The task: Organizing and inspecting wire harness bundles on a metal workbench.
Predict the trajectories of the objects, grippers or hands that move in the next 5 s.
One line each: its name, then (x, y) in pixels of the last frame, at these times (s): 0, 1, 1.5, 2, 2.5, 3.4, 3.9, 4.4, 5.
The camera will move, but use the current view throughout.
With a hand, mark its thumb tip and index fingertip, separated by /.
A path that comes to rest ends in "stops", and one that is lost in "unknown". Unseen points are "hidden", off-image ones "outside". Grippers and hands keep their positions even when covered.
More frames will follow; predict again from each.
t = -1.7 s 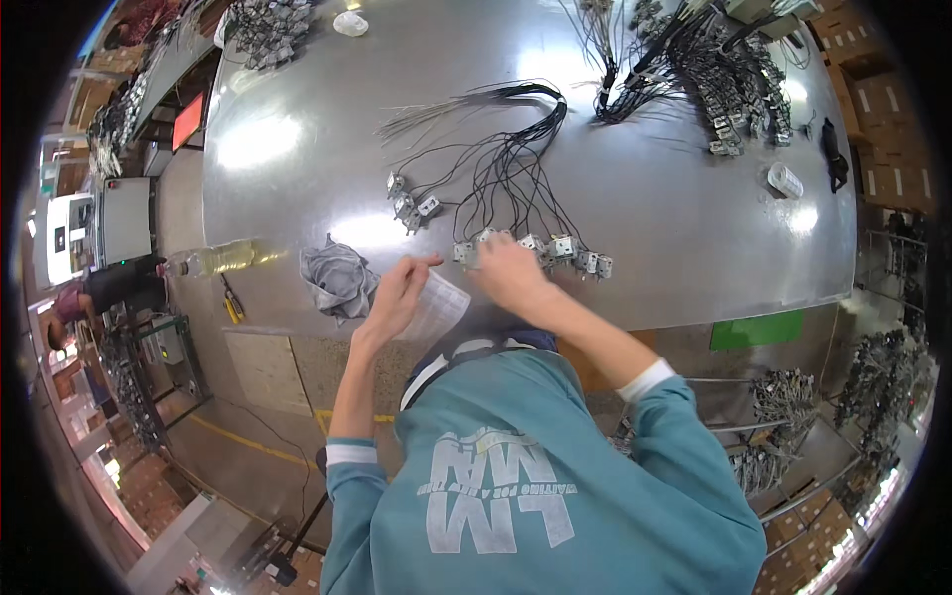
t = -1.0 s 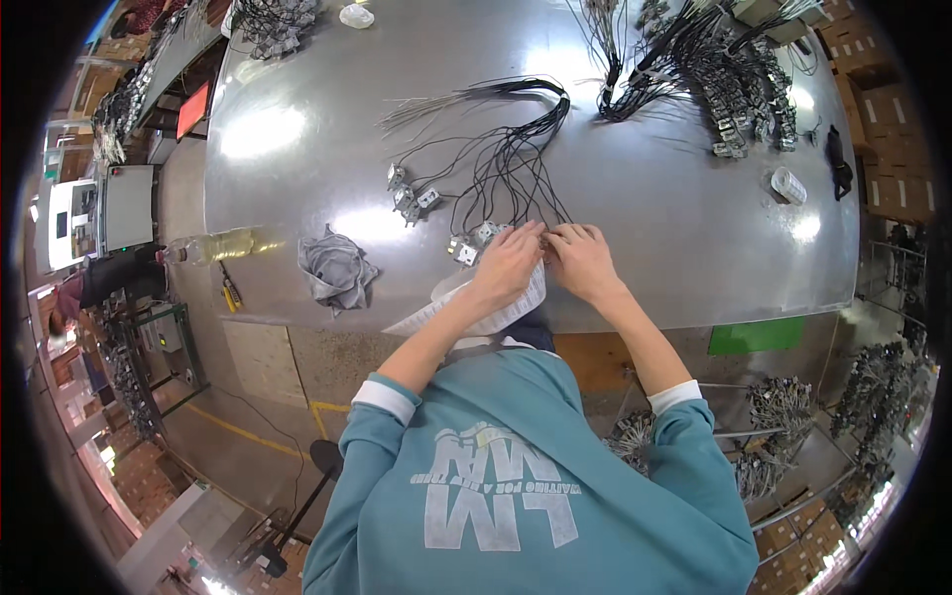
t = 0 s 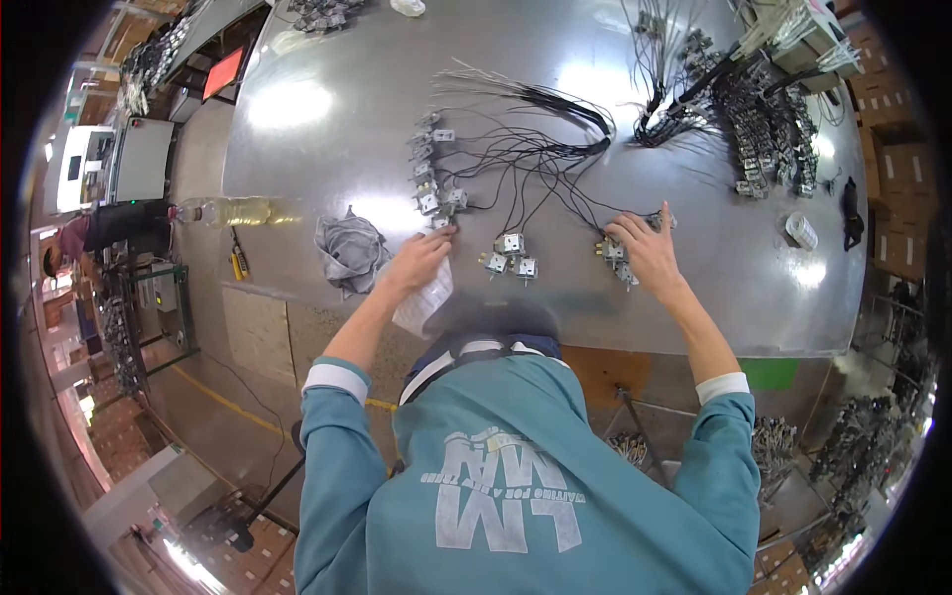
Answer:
white sheet of sticker labels: (425, 299) (471, 304) (461, 307) (466, 305) (467, 307) (475, 302) (469, 300) (463, 287) (509, 291)
left hand: (444, 256)/(451, 250) (480, 261)/(482, 251) (484, 264)/(485, 255) (473, 266)/(471, 260) (473, 262)/(469, 265) (482, 262)/(481, 259) (474, 260)/(471, 260) (461, 242)/(453, 247) (507, 249)/(504, 244)
right hand: (631, 244)/(611, 229) (539, 259)/(537, 235) (476, 229)/(484, 216) (476, 237)/(483, 220) (589, 279)/(598, 262) (619, 262)/(625, 256) (617, 245)/(628, 220) (612, 247)/(614, 225) (581, 261)/(590, 229)

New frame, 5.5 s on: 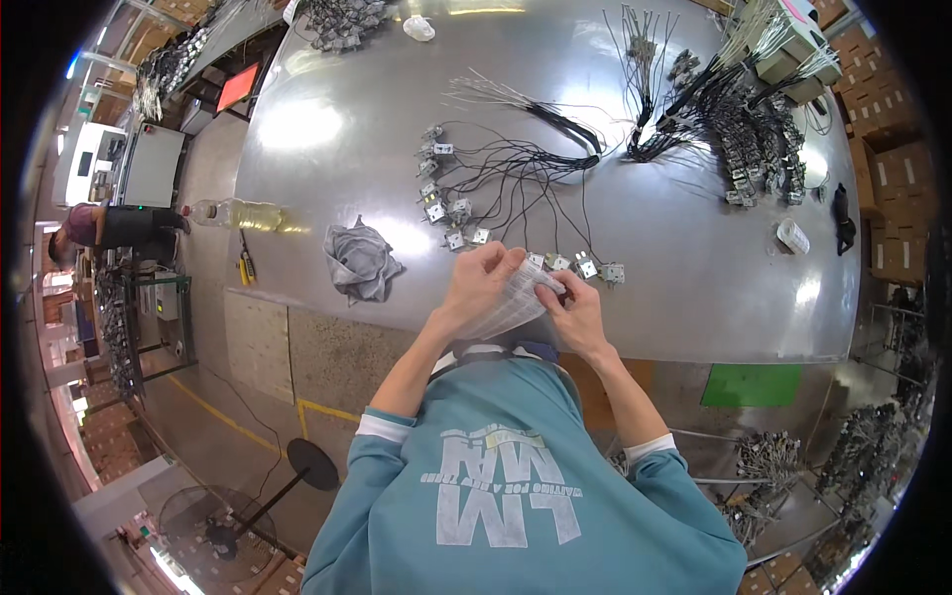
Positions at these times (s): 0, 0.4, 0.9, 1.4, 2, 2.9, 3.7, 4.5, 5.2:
white sheet of sticker labels: (516, 299) (521, 294) (527, 297) (533, 301) (541, 316) (524, 322) (525, 322) (522, 320) (507, 323)
left hand: (521, 253)/(511, 267) (531, 274)/(526, 264) (537, 271)/(530, 257) (536, 263)/(533, 261) (552, 279)/(539, 285) (602, 304)/(612, 282) (614, 299)/(615, 283) (608, 304)/(612, 290) (577, 300)/(578, 284)
right hand: (538, 290)/(542, 280) (545, 291)/(545, 288) (560, 279)/(563, 276) (554, 270)/(580, 232) (590, 270)/(637, 233) (629, 266)/(619, 228) (633, 263)/(619, 231) (633, 260)/(670, 223) (599, 265)/(637, 246)

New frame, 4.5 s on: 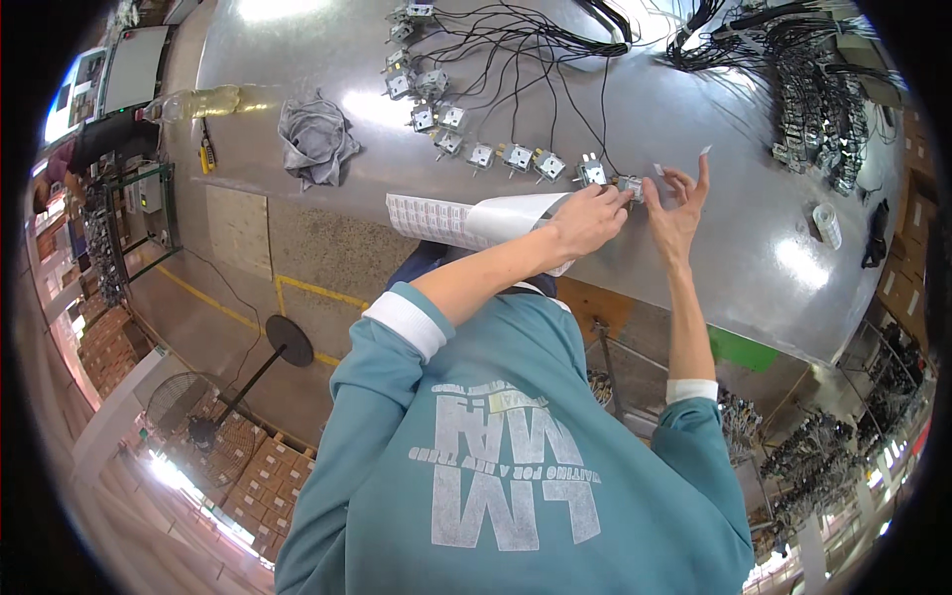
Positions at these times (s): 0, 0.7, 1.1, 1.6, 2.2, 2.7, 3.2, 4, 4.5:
white sheet of sticker labels: (498, 222) (480, 224) (481, 224) (478, 219) (486, 232) (485, 231) (482, 229) (498, 238) (497, 237)
left hand: (603, 225)/(611, 209) (567, 211)/(572, 193) (564, 208)/(571, 190) (573, 212)/(577, 194) (534, 203)/(536, 185) (528, 203)/(533, 188) (540, 207)/(541, 192) (518, 197)/(519, 182) (519, 194)/(519, 181)
right hand: (644, 183)/(698, 155) (601, 178)/(652, 168) (596, 177)/(649, 165) (598, 180)/(637, 160) (571, 171)/(575, 173) (565, 172)/(570, 178) (579, 168)/(591, 174) (538, 152)/(545, 153) (535, 153)/(551, 150)

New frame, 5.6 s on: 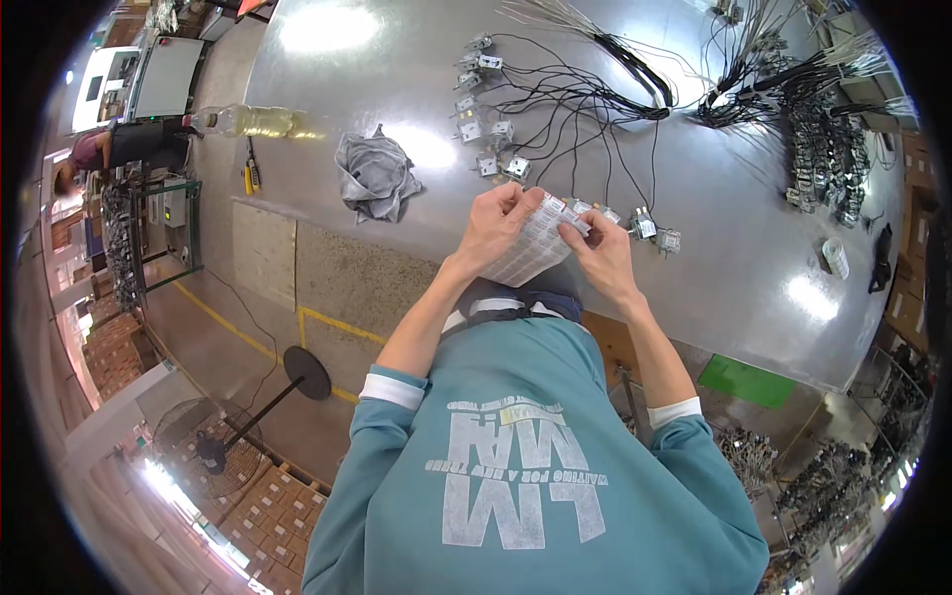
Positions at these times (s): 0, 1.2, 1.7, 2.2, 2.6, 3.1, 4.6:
white sheet of sticker labels: (533, 245) (547, 244) (550, 244) (549, 250) (536, 262) (512, 264) (496, 247)
left hand: (537, 200)/(529, 208) (557, 213)/(550, 197) (554, 205)/(550, 197) (552, 207)/(549, 211) (544, 221)/(536, 220) (535, 239)/(533, 229) (555, 229)/(559, 209)
right hand: (561, 228)/(570, 226) (583, 219)/(586, 215) (572, 202)/(593, 167) (565, 198)/(614, 151) (571, 197)/(619, 153) (553, 197)/(574, 145) (537, 158)/(566, 104)

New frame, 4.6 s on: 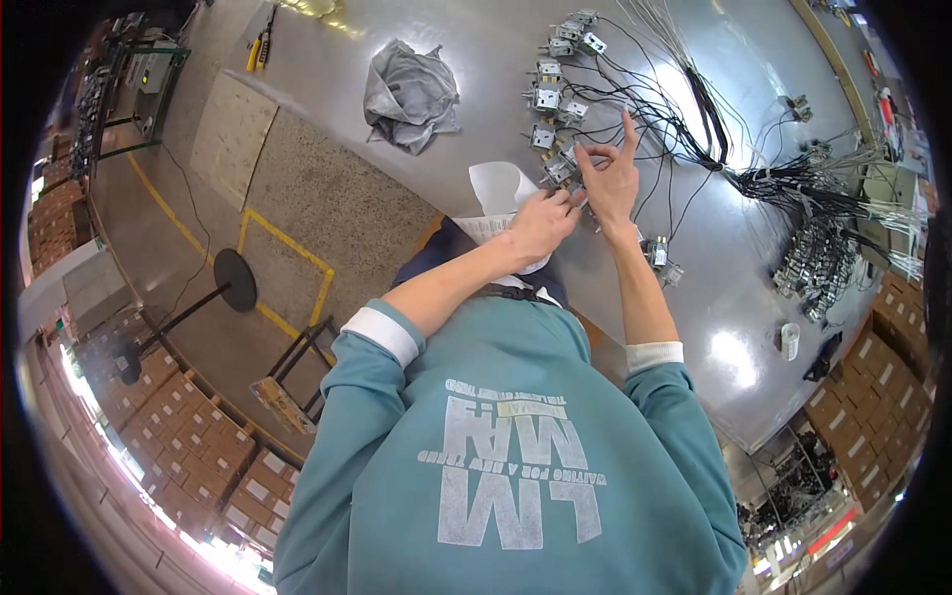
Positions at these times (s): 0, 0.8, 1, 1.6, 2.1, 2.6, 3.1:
left hand: (563, 223)/(574, 206) (577, 226)/(585, 212) (581, 227)/(589, 212) (579, 228)/(587, 213) (586, 228)/(591, 217) (586, 227)/(588, 220) (577, 233)/(590, 220)
right hand: (578, 152)/(629, 116) (599, 102)/(612, 114) (599, 105)/(611, 111) (593, 106)/(607, 114) (602, 103)/(621, 104) (575, 91)/(587, 94) (568, 94)/(573, 95)

